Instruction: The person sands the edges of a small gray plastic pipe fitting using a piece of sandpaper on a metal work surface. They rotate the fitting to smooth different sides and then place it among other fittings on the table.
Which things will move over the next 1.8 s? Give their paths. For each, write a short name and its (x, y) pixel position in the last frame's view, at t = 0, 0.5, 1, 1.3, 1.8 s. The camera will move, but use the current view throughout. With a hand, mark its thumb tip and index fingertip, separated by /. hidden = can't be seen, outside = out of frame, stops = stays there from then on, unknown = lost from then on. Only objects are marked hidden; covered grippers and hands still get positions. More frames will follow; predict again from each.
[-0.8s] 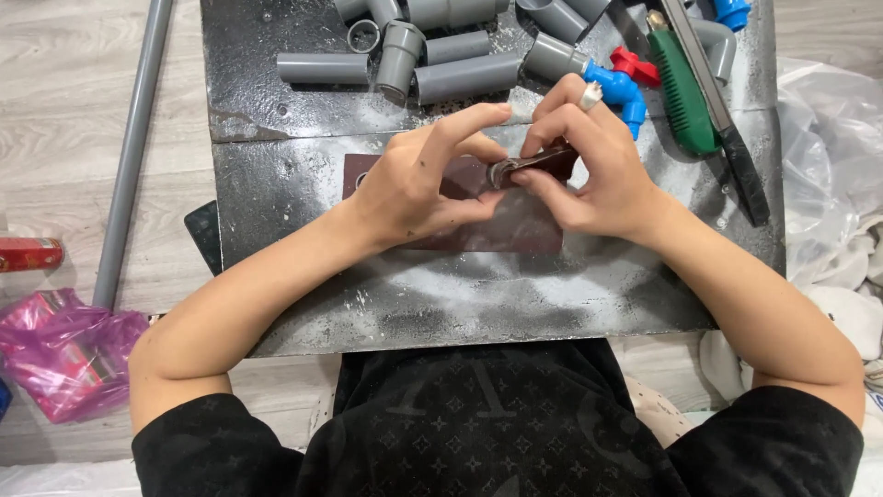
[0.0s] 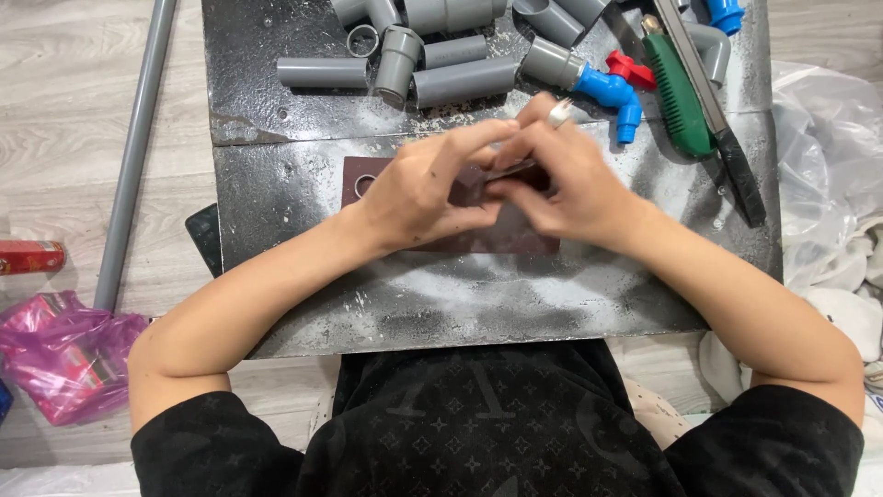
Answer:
right hand: (497, 182)/(510, 166) (507, 175)/(517, 158) (504, 180)/(510, 165) (508, 176)/(515, 160) (501, 200)/(494, 177)

